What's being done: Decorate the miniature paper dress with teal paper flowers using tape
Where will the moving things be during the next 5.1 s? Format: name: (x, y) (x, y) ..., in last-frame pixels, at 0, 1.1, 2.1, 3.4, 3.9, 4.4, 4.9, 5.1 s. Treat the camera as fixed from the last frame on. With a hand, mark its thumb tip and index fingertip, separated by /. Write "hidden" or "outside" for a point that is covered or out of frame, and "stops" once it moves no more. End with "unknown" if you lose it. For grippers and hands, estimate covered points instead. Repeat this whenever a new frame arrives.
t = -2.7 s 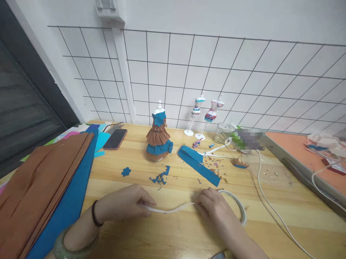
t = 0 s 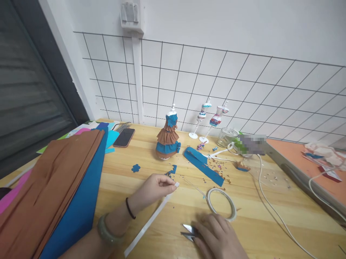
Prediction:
long white tape backing strip: (151, 219) (238, 174) (229, 173) stops
left hand: (179, 188)/(177, 191) (179, 181)/(175, 180) (192, 206)/(190, 214) (197, 219)/(190, 226) (197, 218)/(191, 227) (197, 217)/(193, 215) (194, 215)/(191, 208) (194, 215)/(191, 214)

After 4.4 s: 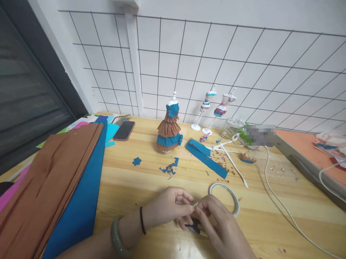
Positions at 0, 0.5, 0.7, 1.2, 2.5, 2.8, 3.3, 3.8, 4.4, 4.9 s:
yellow-handled thread snips: (197, 228) (197, 228) (197, 228) (197, 228) (197, 228) (197, 228) (197, 228) (197, 228) (205, 227) (203, 213)
left hand: (201, 210)/(196, 208) (198, 209)/(193, 201) (197, 208)/(194, 207) (194, 209)/(190, 193) (196, 202)/(186, 195) (195, 201)/(190, 203) (194, 198)/(192, 206) (191, 197)/(189, 205) (189, 197)/(183, 200) (189, 199)/(184, 201)
right hand: (201, 209)/(201, 218) (201, 205)/(203, 216) (200, 205)/(200, 214) (199, 205)/(192, 211) (198, 206)/(188, 202) (199, 209)/(187, 195) (199, 210)/(186, 199) (206, 211)/(197, 198) (214, 243)/(202, 226) (205, 218)/(197, 204)

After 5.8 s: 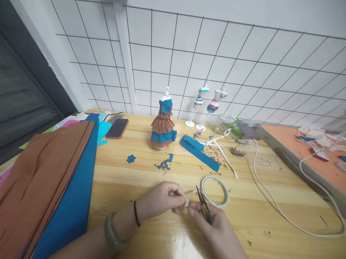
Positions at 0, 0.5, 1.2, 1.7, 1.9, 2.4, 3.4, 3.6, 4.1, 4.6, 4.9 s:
yellow-handled thread snips: (205, 206) (201, 211) (201, 212) (194, 208) (195, 209) (203, 216) (220, 233) stops
left hand: (187, 201)/(185, 204) (187, 201)/(184, 204) (191, 201)/(185, 200) (192, 203)/(185, 203) (191, 203)/(185, 203) (191, 202)/(184, 202) (188, 198)/(186, 202) (187, 195)/(184, 200) (188, 194)/(183, 199) (188, 198)/(189, 199) (187, 198)/(191, 199)
right hand: (190, 207)/(192, 216) (189, 207)/(190, 220) (205, 220)/(199, 202) (201, 216)/(198, 199) (201, 216)/(198, 202) (200, 215)/(198, 204) (190, 199)/(183, 195) (190, 194)/(186, 187) (190, 193)/(183, 191) (191, 191)/(187, 190) (190, 192)/(189, 189)

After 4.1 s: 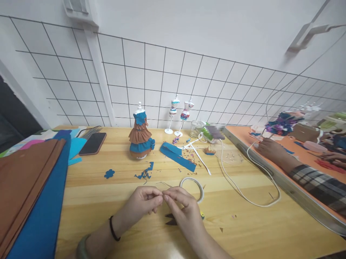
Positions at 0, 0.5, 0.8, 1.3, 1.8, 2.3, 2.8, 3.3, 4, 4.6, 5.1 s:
miniature mannequin in brown and teal paper dress: (141, 135) (141, 135) (141, 135) (141, 135) (141, 135) (141, 135) (141, 135) (141, 135) (142, 135) (164, 145) (168, 147)
left hand: (164, 198)/(162, 205) (165, 202)/(168, 203) (165, 202)/(169, 203) (164, 204)/(168, 199) (165, 200)/(168, 198) (155, 183)/(155, 181) (138, 167)/(137, 164) (137, 139)/(124, 128) (144, 131)/(135, 117) (163, 144)/(163, 126) (165, 148)/(167, 130)
right hand: (166, 197)/(160, 196) (168, 194)/(164, 194) (166, 195)/(166, 193) (174, 187)/(170, 188) (169, 189)/(165, 187) (161, 198)/(162, 191) (156, 171)/(156, 167) (160, 146)/(156, 147) (160, 150)/(160, 144) (176, 140)/(183, 139) (178, 142)/(183, 145)

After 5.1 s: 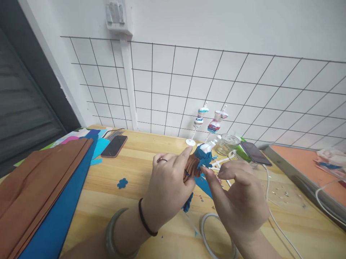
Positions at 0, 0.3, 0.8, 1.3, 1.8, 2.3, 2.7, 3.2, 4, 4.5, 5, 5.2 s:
miniature mannequin in brown and teal paper dress: (191, 169) (192, 170) (193, 171) (193, 171) (193, 171) (191, 171) (190, 172) (191, 173) (191, 181) (191, 182) (194, 184) (193, 184)
left hand: (188, 171)/(193, 148) (189, 172)/(193, 149) (188, 172)/(196, 151) (187, 174)/(195, 155) (189, 173)/(197, 155) (186, 172)/(195, 156) (186, 172)/(195, 156) (185, 174)/(195, 155) (191, 174)/(203, 157) (191, 174)/(202, 157) (193, 177)/(207, 160) (192, 178)/(208, 161)
right hand: (209, 171)/(219, 182) (210, 170)/(219, 178) (210, 169)/(220, 177) (211, 168)/(209, 167) (211, 171)/(206, 160) (211, 171)/(205, 159) (206, 175)/(202, 158) (206, 171)/(203, 156) (210, 169)/(205, 152) (211, 165)/(206, 153) (213, 160)/(214, 158) (213, 162)/(212, 160)

